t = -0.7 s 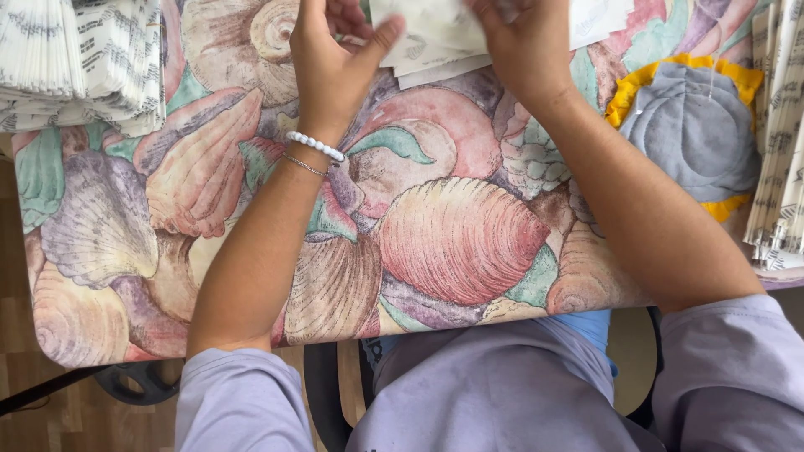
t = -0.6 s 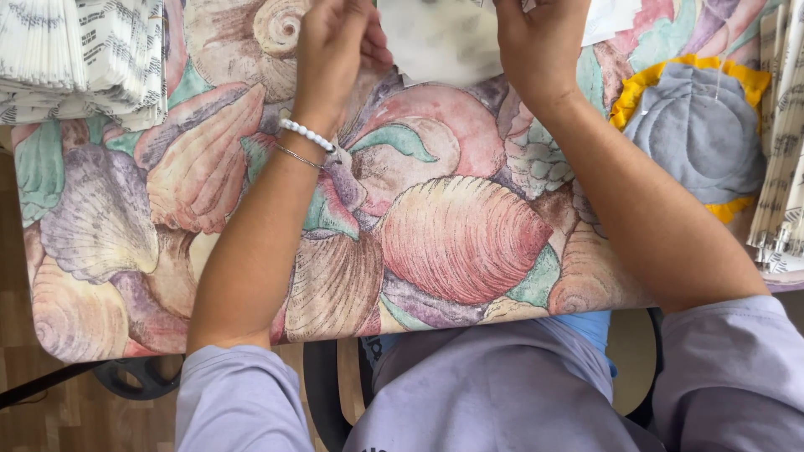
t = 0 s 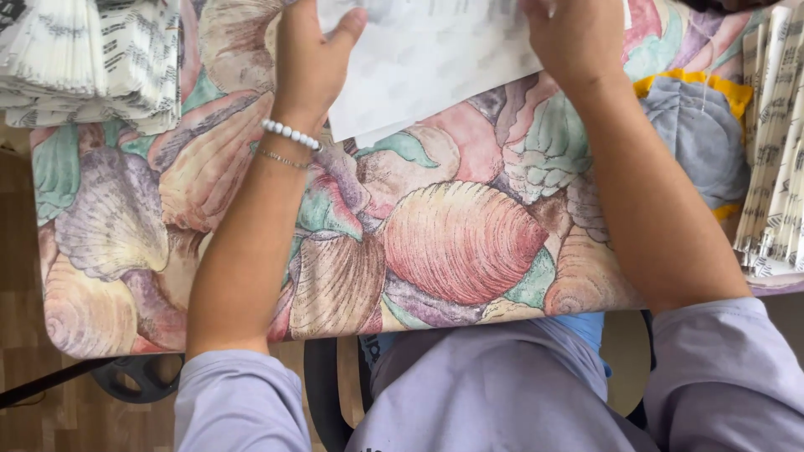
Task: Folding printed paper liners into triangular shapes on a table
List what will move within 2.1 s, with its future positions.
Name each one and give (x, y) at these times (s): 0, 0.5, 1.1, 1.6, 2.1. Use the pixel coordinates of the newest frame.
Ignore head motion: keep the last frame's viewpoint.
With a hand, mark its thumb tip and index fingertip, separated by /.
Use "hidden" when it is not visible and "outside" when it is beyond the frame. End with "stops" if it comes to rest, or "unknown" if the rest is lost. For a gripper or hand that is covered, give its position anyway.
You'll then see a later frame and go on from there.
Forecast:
white printed paper liner: (446, 53) (403, 76) (445, 98) (445, 108) (446, 97)
left hand: (366, 10)/outside (317, 90)/(298, 58) (333, 117)/(345, 105) (320, 126)/(334, 109) (331, 130)/(334, 112)

